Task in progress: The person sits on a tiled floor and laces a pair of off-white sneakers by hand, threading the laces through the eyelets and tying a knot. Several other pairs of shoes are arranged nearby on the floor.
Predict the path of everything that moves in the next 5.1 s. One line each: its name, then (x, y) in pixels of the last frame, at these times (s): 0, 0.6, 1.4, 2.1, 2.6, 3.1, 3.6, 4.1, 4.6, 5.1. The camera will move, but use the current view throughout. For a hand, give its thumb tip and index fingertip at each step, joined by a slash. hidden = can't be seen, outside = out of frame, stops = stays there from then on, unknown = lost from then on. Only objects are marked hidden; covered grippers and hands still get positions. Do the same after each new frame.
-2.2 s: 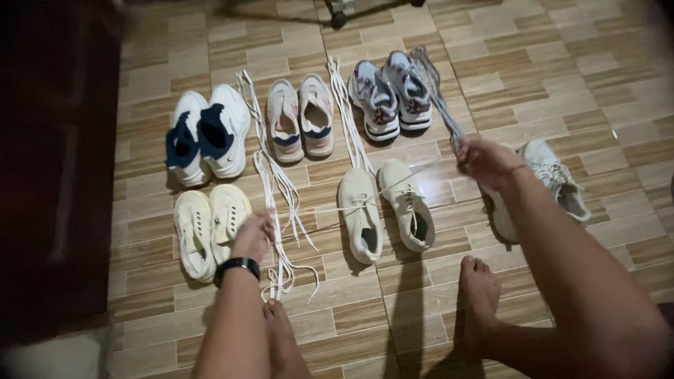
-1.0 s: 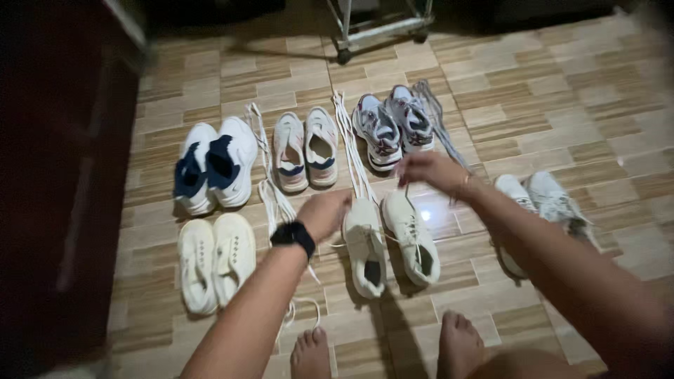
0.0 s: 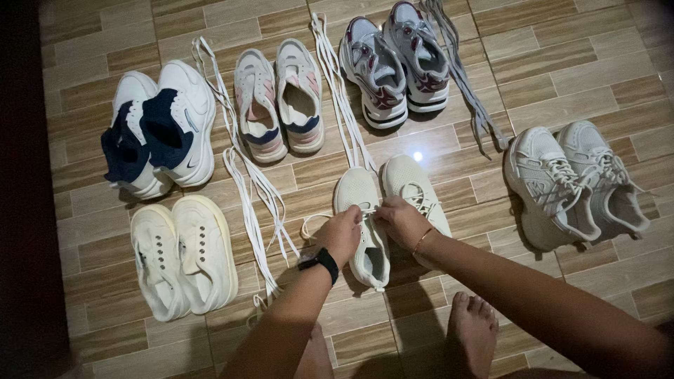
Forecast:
off-white shoelace: (366, 212) (368, 217) (359, 240) (359, 217) (361, 217) (361, 218) (372, 229) (366, 230) (374, 215) (368, 223)
left hand: (356, 224)/(357, 221) (367, 231)/(366, 228) (353, 245)/(351, 238) (347, 225)/(349, 225) (351, 224)/(349, 226) (366, 245)/(353, 226) (374, 242)/(352, 224) (377, 242)/(363, 224) (395, 218)/(369, 212) (311, 182)/(310, 183)
right hand: (379, 223)/(377, 218) (372, 228)/(373, 214) (400, 165)/(388, 175) (363, 231)/(366, 225) (366, 236)/(369, 226) (366, 229)/(369, 226) (425, 191)/(425, 199) (351, 148)/(354, 167) (381, 139)/(376, 149) (467, 124)/(469, 134)

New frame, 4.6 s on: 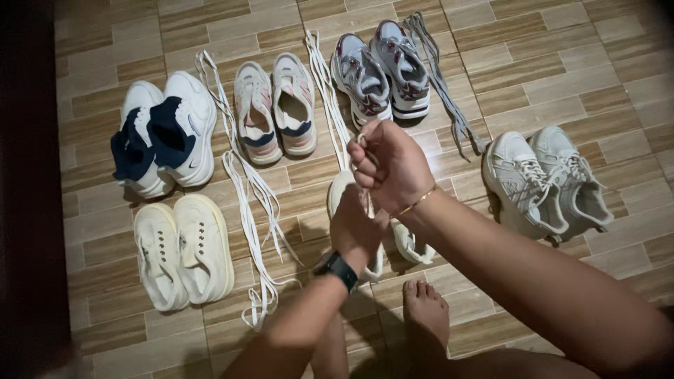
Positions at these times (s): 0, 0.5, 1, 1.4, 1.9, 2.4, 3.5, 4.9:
off-white knit sneaker: (343, 195) (343, 195) (343, 195) (358, 216) (357, 214) (356, 218) (351, 209) (355, 221)
off-white shoelace: (366, 200) (361, 208) (361, 212) (367, 212) (358, 210) (346, 207) (339, 212) (356, 217)
left hand: (387, 206)/(363, 201) (308, 170)/(307, 171) (348, 230)/(352, 229) (372, 234)/(368, 227) (340, 207)/(341, 208) (263, 179)/(267, 182) (306, 200)/(314, 189) (345, 229)/(345, 228)
right hand: (370, 125)/(365, 134) (451, 116)/(453, 125) (384, 222)/(382, 218) (379, 221)/(383, 220) (380, 230)/(394, 217) (379, 224)/(387, 222) (335, 246)/(322, 255) (364, 231)/(372, 202)

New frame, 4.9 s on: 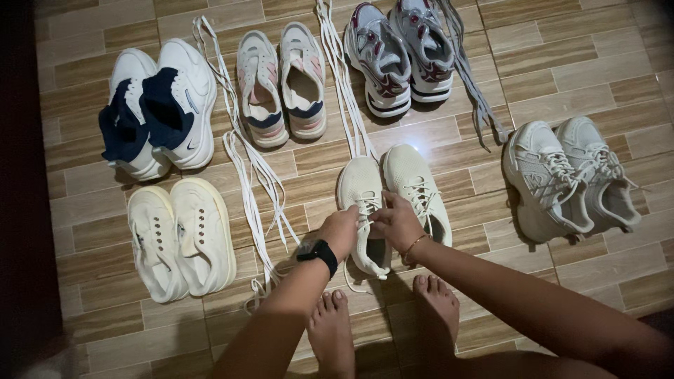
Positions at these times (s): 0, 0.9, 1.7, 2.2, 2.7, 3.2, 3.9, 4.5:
off-white shoelace: (365, 210) (364, 210) (364, 206) (364, 203) (373, 212) (378, 218) (372, 213) (374, 210)
left hand: (354, 221)/(354, 220) (356, 222)/(351, 220) (363, 221)/(361, 221) (369, 230)/(363, 214) (364, 238)/(348, 219) (357, 238)/(353, 238) (372, 253)/(371, 246) (377, 246)/(374, 238)
right hand: (375, 224)/(383, 194) (375, 223)/(372, 216) (373, 218)/(371, 212) (370, 221)/(366, 215) (501, 125)/(505, 139) (459, 166)/(470, 174) (391, 241)/(393, 232) (397, 242)/(388, 230)

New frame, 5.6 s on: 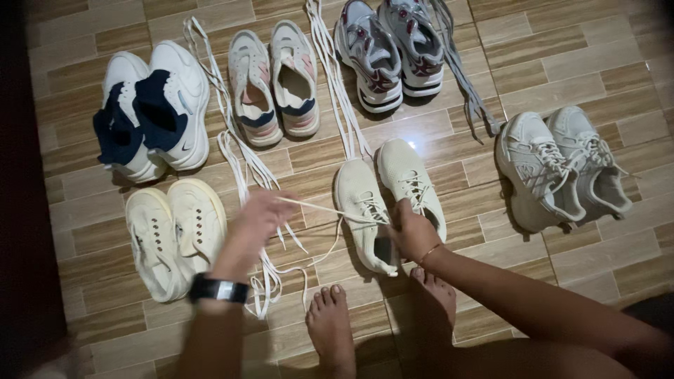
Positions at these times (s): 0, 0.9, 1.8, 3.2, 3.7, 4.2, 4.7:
off-white knit sneaker: (365, 216) (358, 212) (358, 212) (359, 214) (357, 212) (351, 209) (345, 214)
off-white shoelace: (362, 213) (358, 217) (365, 217) (366, 211) (366, 215) (359, 213) (352, 222)
left hand: (277, 202)/(285, 201) (349, 221)/(350, 226) (359, 233)/(352, 237) (364, 228)/(360, 228) (367, 251)/(360, 210) (354, 227)/(340, 208) (337, 241)/(340, 210)
right hand: (384, 230)/(398, 214) (364, 245)/(359, 234) (375, 225)/(377, 227) (374, 237)/(373, 226) (377, 241)/(379, 233) (452, 152)/(448, 160) (368, 229)/(369, 208)

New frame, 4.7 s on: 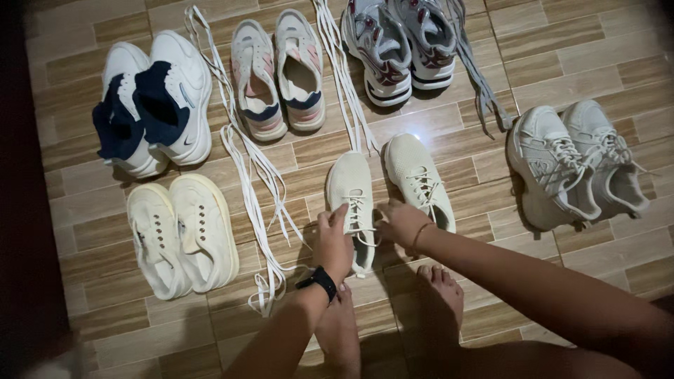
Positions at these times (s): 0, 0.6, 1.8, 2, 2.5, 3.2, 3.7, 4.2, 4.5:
off-white shoelace: (358, 218) (365, 222) (356, 210) (355, 204) (363, 198) (361, 188) (366, 192) (370, 196) (359, 203)
left hand: (343, 237)/(346, 206) (360, 244)/(354, 216) (363, 235)/(358, 242) (375, 230)/(371, 237) (367, 181)/(379, 182) (367, 190)/(372, 197) (365, 207)/(374, 198) (362, 208)/(369, 193) (317, 206)/(320, 203)
right hand: (375, 225)/(376, 204) (373, 217)/(378, 211) (378, 239)/(375, 217) (369, 240)/(361, 233) (389, 188)/(385, 185) (384, 194)/(379, 188) (373, 178)/(365, 194) (381, 185)/(377, 193) (414, 179)/(421, 175)

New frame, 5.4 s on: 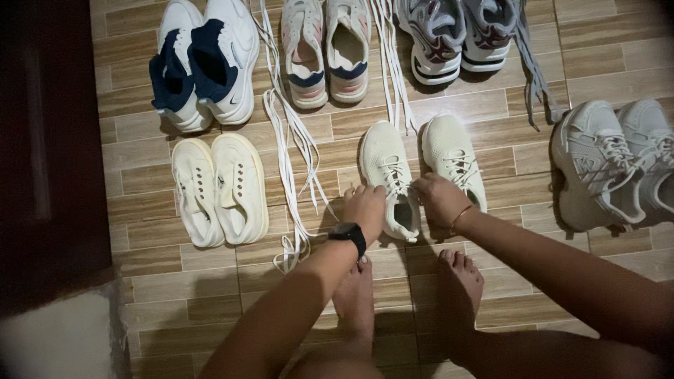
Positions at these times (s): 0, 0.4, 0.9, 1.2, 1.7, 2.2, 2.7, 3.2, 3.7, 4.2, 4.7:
off-white knit sneaker: (390, 181) (390, 181) (390, 181) (390, 181) (390, 181) (390, 181) (390, 181) (390, 181) (406, 174) (418, 180) (495, 145)
off-white knit sneaker: (454, 168) (454, 168) (454, 168) (454, 168) (454, 168) (454, 168) (454, 168) (454, 168) (472, 167) (489, 172) (606, 117)
off-white shoelace: (394, 182) (396, 186) (400, 177) (396, 175) (399, 173) (404, 178) (409, 179) (401, 180) stops
left hand: (380, 203)/(382, 198) (381, 193)/(378, 196) (395, 172)/(397, 180) (394, 171)/(400, 173) (404, 175)/(411, 177) (415, 183)/(418, 175) (413, 186)/(420, 176) (395, 191)/(400, 186) (416, 205)/(398, 182) (414, 224)/(401, 196) (488, 200)/(466, 163)
right hand: (413, 193)/(412, 185) (428, 184)/(427, 188) (422, 166)/(417, 172) (413, 175)/(407, 174) (408, 176)/(408, 168) (425, 172)/(420, 183) (420, 174)/(419, 183) (427, 167)/(432, 166) (461, 204)/(469, 213) (443, 216)/(452, 219) (518, 183)/(530, 175)

